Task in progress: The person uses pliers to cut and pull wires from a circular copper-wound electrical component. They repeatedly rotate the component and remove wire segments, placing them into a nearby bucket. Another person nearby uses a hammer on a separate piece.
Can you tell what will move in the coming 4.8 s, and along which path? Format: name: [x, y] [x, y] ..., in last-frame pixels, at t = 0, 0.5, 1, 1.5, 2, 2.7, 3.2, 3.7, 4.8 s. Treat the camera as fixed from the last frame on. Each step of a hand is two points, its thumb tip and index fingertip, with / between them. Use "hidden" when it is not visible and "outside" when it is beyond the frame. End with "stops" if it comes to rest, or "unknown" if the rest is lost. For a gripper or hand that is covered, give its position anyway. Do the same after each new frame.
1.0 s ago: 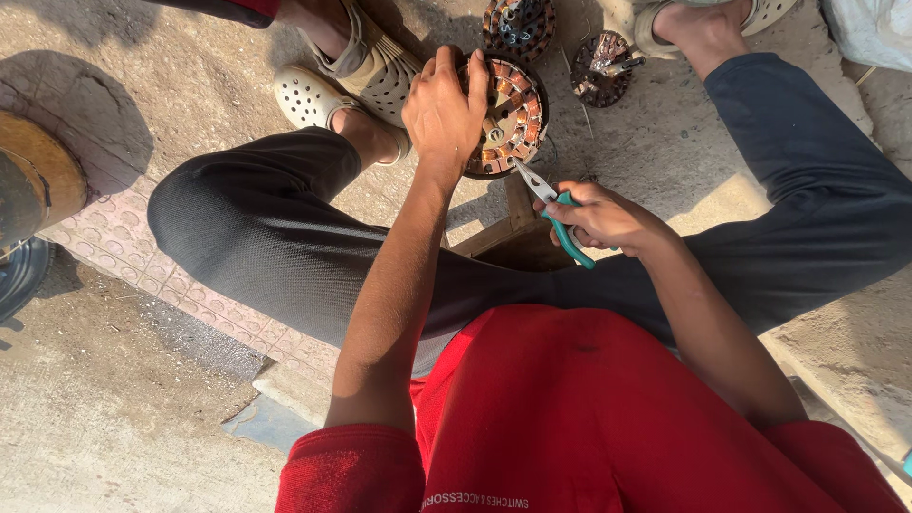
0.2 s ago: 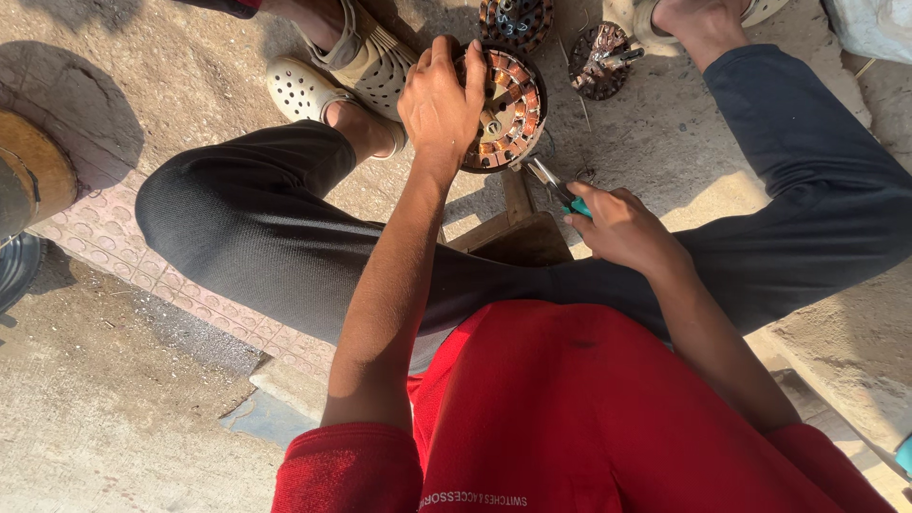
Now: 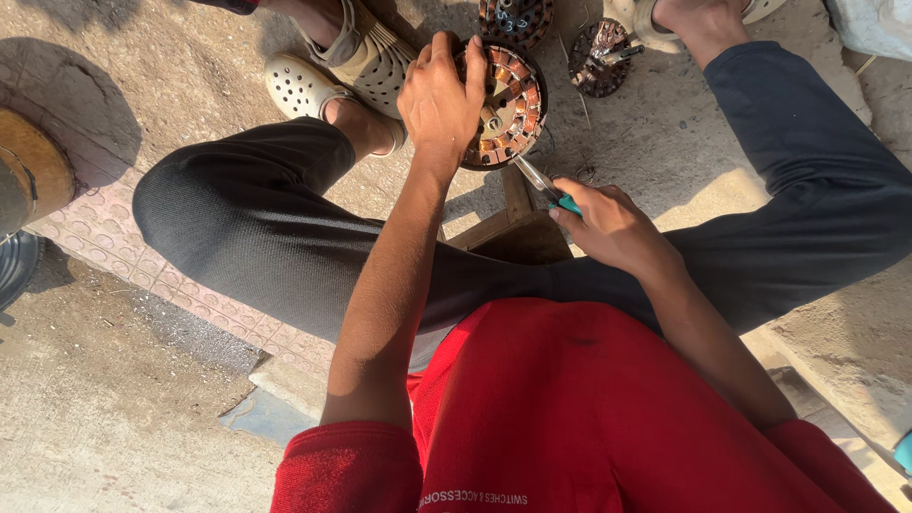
teal-handled needle-nose pliers: [557, 197] [543, 217] [534, 219] [570, 156] [569, 140] [554, 142] [553, 153] [578, 121] [585, 127]
left hand: [473, 42]/[453, 51] [478, 41]/[454, 50] [471, 46]/[450, 52] [470, 41]/[448, 50] [472, 45]/[449, 57] [468, 51]/[445, 67] [468, 40]/[444, 55] [500, 37]/[456, 35] [501, 43]/[463, 44]
right hand: [555, 211]/[558, 182] [545, 227]/[544, 202] [534, 231]/[533, 210] [563, 172]/[566, 145] [568, 140]/[564, 125] [560, 155]/[579, 154] [543, 171]/[543, 159] [576, 140]/[572, 138] [590, 134]/[578, 160]

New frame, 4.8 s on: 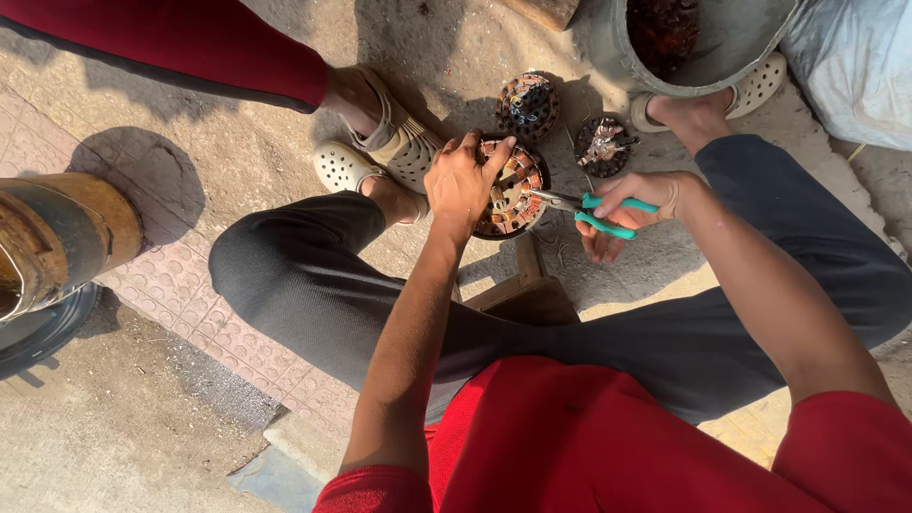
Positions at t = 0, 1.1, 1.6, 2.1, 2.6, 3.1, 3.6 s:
teal-handled needle-nose pliers: [587, 208] [576, 220] [578, 215] [590, 230] [631, 206] [638, 158] [574, 250]
small clump of copper wire: hidden hidden [530, 202] [543, 233] [632, 148] hidden hidden
right hand: [592, 215]/[582, 237] [591, 249]/[576, 240] [591, 231]/[588, 212] [591, 242]/[593, 222] [625, 249]/[600, 221] [621, 192]/[614, 159] [579, 264]/[558, 270]

